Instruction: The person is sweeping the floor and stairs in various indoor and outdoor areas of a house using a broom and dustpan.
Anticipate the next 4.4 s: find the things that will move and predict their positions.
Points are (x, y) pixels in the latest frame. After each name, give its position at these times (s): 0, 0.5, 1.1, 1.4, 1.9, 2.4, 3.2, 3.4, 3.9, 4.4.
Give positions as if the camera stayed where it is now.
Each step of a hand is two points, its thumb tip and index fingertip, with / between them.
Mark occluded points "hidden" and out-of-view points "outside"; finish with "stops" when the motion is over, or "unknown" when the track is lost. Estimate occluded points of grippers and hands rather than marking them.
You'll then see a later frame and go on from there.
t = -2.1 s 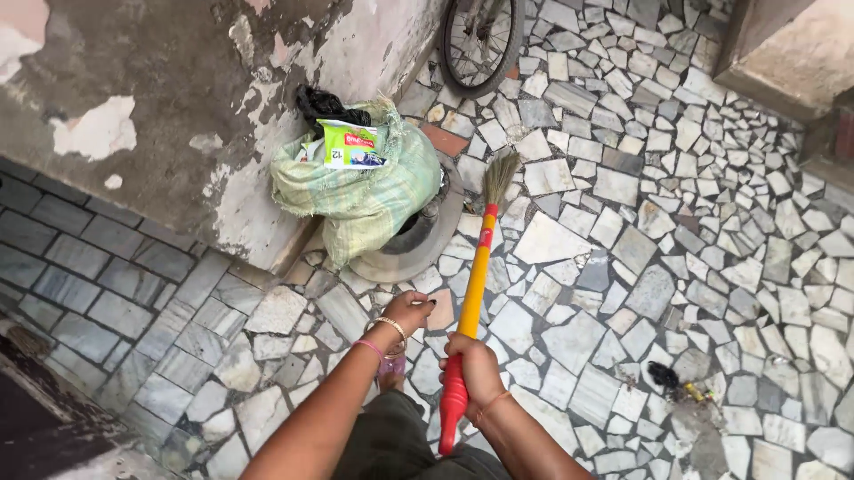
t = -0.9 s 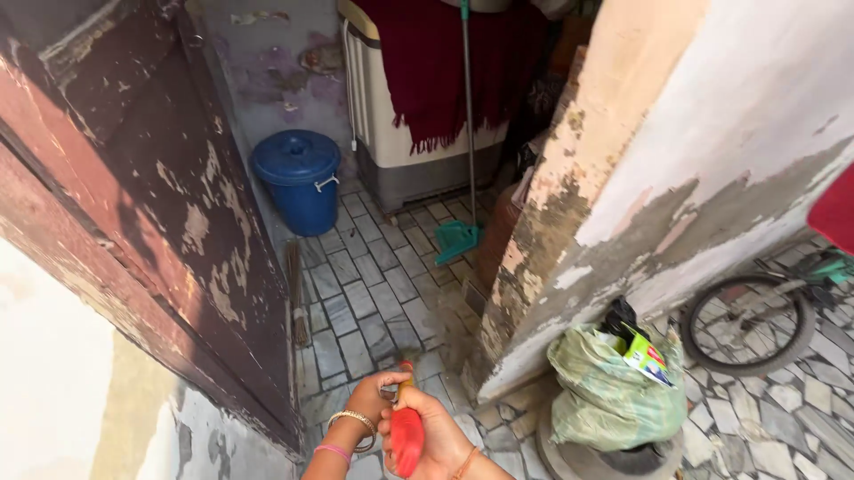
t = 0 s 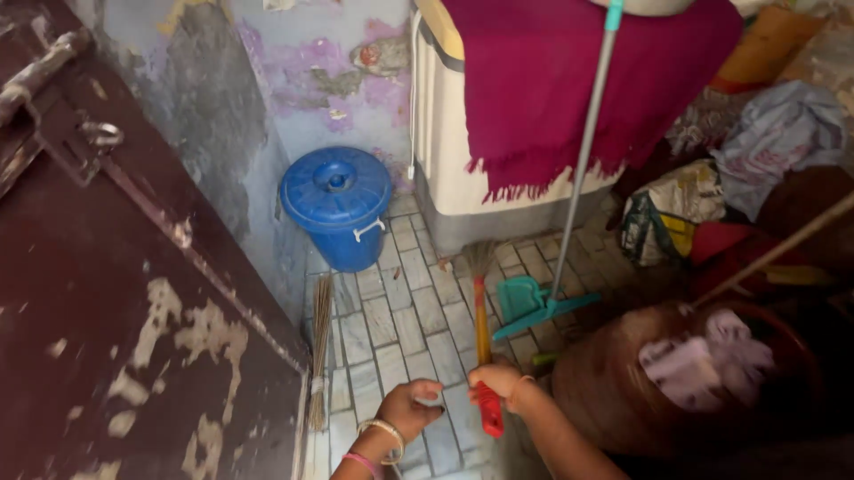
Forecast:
grass broom with yellow and red handle: (482, 327) (458, 277) (435, 228) (439, 188) (328, 220) (293, 191) (254, 178) (281, 186) (274, 235) (325, 264)
left hand: (439, 406)/(440, 384) (404, 250)/(407, 238) (400, 242)/(394, 236) (407, 214)/(398, 210) (362, 238)/(348, 233) (302, 194)/(279, 187) (242, 199)/(224, 199) (285, 211)/(267, 206) (293, 295)/(285, 295) (308, 321)/(290, 317)

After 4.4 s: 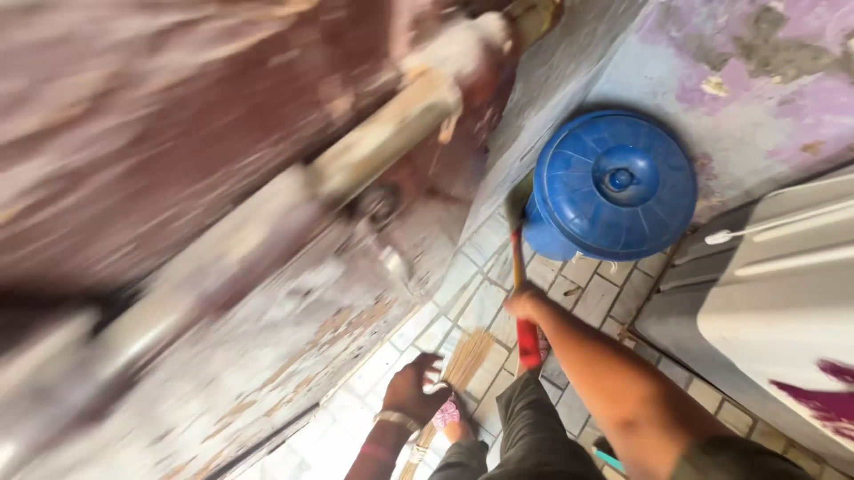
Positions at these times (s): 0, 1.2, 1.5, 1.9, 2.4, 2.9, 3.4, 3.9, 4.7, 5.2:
grass broom with yellow and red handle: (520, 273) outside (779, 455) (529, 414) outside outside outside (649, 444) (719, 356) (734, 372)
left hand: (450, 390)/(441, 357) outside/(672, 448) outside/(638, 452) outside outside outside outside (555, 473)/(547, 439) (590, 408)/(568, 370) (700, 428)/(668, 354)
right hand: (505, 299)/(517, 297) outside outside/(819, 461) (543, 457)/(545, 449) outside outside outside (687, 470)/(689, 476) (749, 376)/(762, 390) (806, 392)/(809, 404)

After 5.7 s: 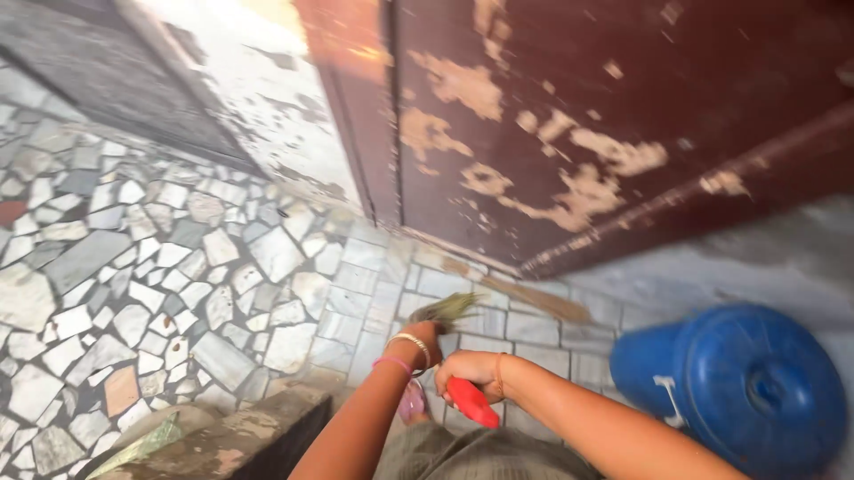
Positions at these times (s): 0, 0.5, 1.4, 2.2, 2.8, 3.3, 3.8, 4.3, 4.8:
grass broom with yellow and red handle: (451, 360) (408, 258) (413, 330) outside outside (581, 469) (554, 404) (502, 294) (574, 423)
teal plastic dustpan: hidden hidden outside outside outside (524, 452) (476, 391) (397, 288) (299, 269)
left hand: (441, 355)/(445, 331) (394, 333)/(398, 312) (484, 357)/(474, 354) outside outside outside (588, 468)/(557, 455) (592, 435)/(563, 416) (581, 471)/(549, 454)
right hand: (444, 390)/(449, 393) (447, 297)/(435, 271) (451, 312)/(429, 327) outside outside (595, 431)/(583, 417) (640, 337)/(615, 353) (561, 256)/(542, 272) (643, 335)/(607, 361)

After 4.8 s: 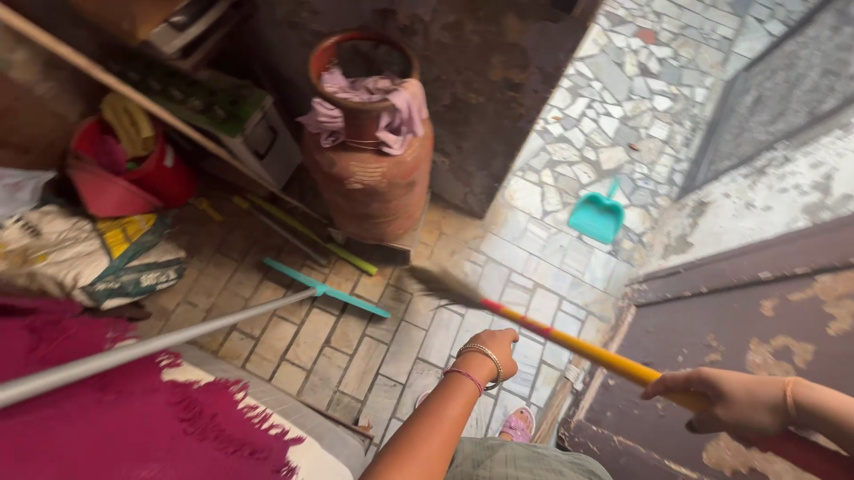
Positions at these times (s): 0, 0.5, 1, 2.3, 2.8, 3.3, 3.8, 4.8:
grass broom with yellow and red handle: (576, 345) (350, 280) (300, 221) (500, 338) (446, 374) (546, 316) (614, 291) (633, 169)
teal plastic dustpan: (596, 216) (596, 216) (596, 216) (596, 216) (596, 216) (596, 216) (596, 216) (659, 85)
teal floor squeegee with grey pole: (160, 341) (60, 369) (70, 391) (38, 369) (161, 347) (161, 347) (161, 347) hidden
left hand: (502, 358)/(511, 338) (279, 306)/(265, 291) (162, 353)/(158, 352) (150, 337)/(137, 331) (300, 324)/(296, 319) (511, 322)/(513, 317) (548, 288)/(552, 281) (580, 196)/(591, 198)
right hand: (695, 424)/(645, 390) (418, 336)/(389, 313) (355, 246)/(345, 227) (489, 364)/(485, 360) (525, 409)/(513, 401) (559, 376)/(545, 355) (640, 339)/(619, 321) (616, 214)/(623, 200)

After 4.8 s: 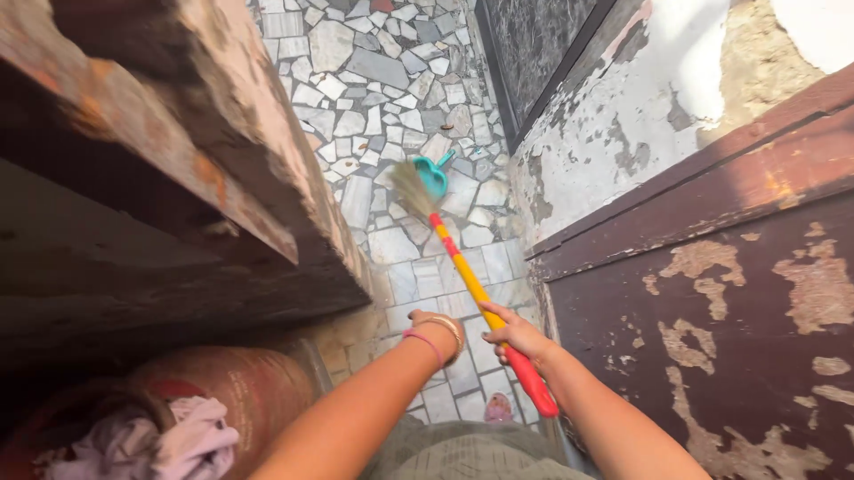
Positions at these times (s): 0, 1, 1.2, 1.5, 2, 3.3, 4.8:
grass broom with yellow and red handle: (467, 273) (498, 233) (515, 235) (517, 185) (488, 137) outside outside
teal plastic dustpan: (430, 176) (361, 137) stops
left hand: (444, 363)/(454, 344) (462, 278)/(468, 270) (457, 248)/(465, 243) (461, 188)/(466, 183) (485, 152)/(489, 148) outside outside
right hand: (486, 342)/(481, 307) (487, 289)/(499, 260) (498, 261)/(504, 246) (529, 238)/(526, 216) (492, 158)/(492, 153) outside outside

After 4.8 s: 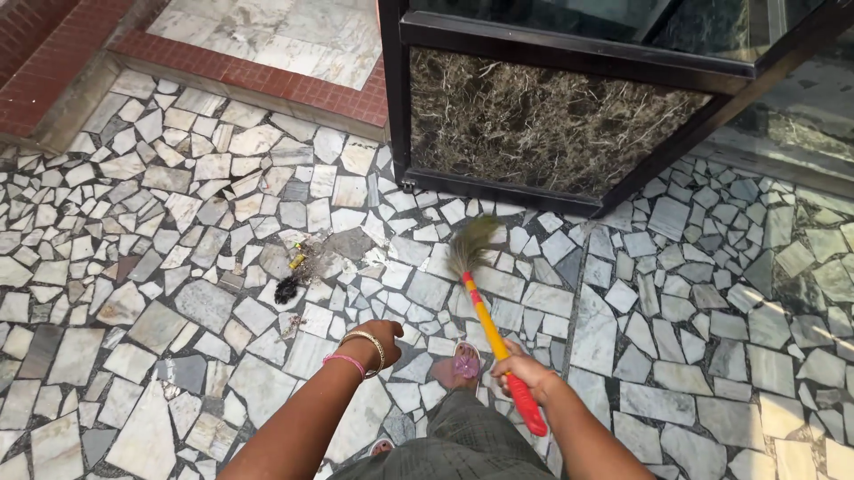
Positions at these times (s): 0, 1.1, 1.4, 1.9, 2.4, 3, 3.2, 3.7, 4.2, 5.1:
grass broom with yellow and red handle: (487, 324) (421, 261) (420, 220) (302, 296) (211, 268) (253, 277) (291, 350) outside outside (323, 442)
left hand: (393, 351)/(400, 335) (392, 264)/(395, 253) (332, 261)/(338, 249) (252, 330)/(259, 318) (216, 269)/(225, 271) (255, 299)/(259, 297) (290, 357)/(293, 355) (439, 458)/(445, 447) (520, 446)/(510, 453) (396, 349)/(371, 355)
right hand: (495, 379)/(498, 342) (493, 299)/(463, 270) (457, 274)/(447, 239) (362, 327)/(342, 301) (203, 230)/(198, 221) (249, 182)/(234, 182) (310, 253)/(285, 266) (478, 406)/(481, 424) (476, 450)/(481, 462) (388, 366)/(369, 380)

